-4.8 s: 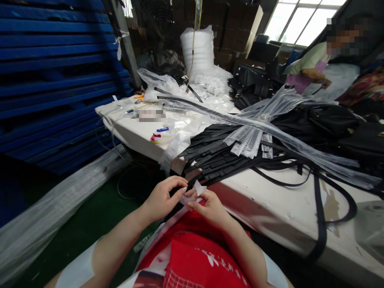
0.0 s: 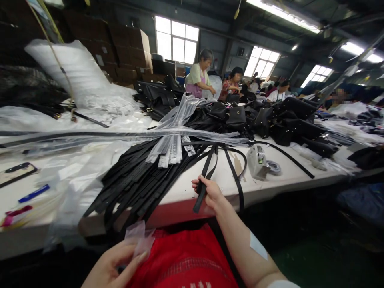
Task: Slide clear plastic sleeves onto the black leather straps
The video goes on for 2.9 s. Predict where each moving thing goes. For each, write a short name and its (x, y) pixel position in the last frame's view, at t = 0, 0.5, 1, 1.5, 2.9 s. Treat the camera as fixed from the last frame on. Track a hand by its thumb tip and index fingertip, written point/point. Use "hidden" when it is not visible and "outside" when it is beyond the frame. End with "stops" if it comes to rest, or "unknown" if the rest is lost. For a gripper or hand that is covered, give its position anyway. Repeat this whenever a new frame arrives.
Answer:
clear plastic sleeve: (138, 240) (145, 253) (159, 235) (155, 246) (147, 251)
bunch of black leather straps: (207, 168) (190, 183) (198, 175) (192, 176) (196, 177)
left hand: (147, 256)/(147, 261) (152, 263)/(142, 283) (165, 246)/(154, 259) (166, 243)/(161, 257) (159, 239)/(167, 251)
right hand: (195, 178)/(195, 183) (172, 207)/(171, 205) (179, 199)/(178, 198) (177, 201)/(172, 204) (180, 198)/(177, 199)

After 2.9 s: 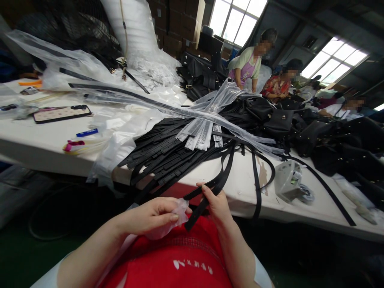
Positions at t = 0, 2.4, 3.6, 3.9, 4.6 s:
clear plastic sleeve: (168, 222) hidden (163, 212) (164, 211) (167, 204)
bunch of black leather straps: (224, 172) (210, 172) (215, 176) (209, 172) (203, 171)
right hand: (203, 186)/(198, 185) (182, 189)/(174, 193) (225, 179)/(204, 183) (196, 186)/(179, 185) (184, 184)/(185, 198)

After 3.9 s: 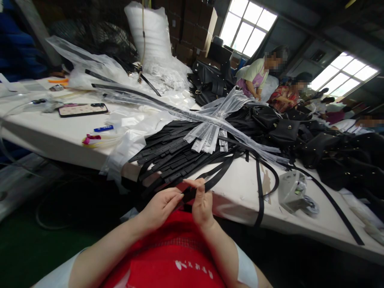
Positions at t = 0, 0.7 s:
left hand: (183, 196)/(183, 209) (185, 192)/(186, 199)
right hand: (203, 185)/(186, 183) (191, 184)/(190, 197)

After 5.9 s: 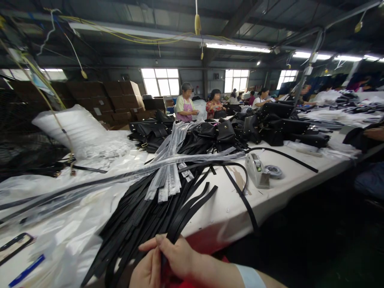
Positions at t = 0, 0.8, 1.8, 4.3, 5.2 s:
clear plastic sleeve: (162, 270) (181, 238) (186, 188) (175, 164) (175, 164)
bunch of black leather straps: (171, 236) (187, 206) (186, 180) (175, 164) (175, 164)
left hand: (162, 248)/(171, 246) (178, 195)/(182, 215) (177, 116)/(183, 136) (141, 217)/(135, 204) (141, 228)/(136, 216)
right hand: (159, 233)/(142, 250) (188, 160)/(190, 176) (176, 98)/(168, 118) (191, 148)/(194, 148) outside

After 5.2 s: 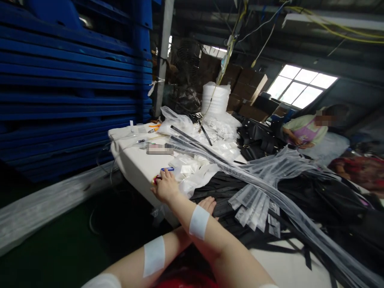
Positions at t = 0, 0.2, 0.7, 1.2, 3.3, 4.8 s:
clear plastic sleeve: hidden hidden hidden hidden (203, 267) (222, 257)
left hand: (215, 218)/(217, 204) (213, 217)/(216, 203) (215, 216)/(216, 203) (214, 216)/(215, 204) (157, 239)/(151, 234) unknown
right hand: (150, 190)/(157, 182) (149, 190)/(156, 180) (208, 180)/(207, 182) (210, 177)/(210, 185) (233, 222)/(222, 221) (249, 243)/(247, 247)

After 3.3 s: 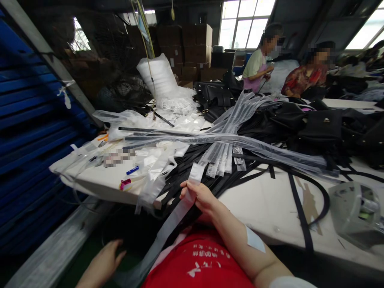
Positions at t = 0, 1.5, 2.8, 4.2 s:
clear plastic sleeve: (168, 228) (189, 211) (202, 213) (199, 215)
right hand: (188, 183)/(182, 186) (208, 190)/(210, 193) (210, 195)/(214, 201) (208, 199)/(217, 206)

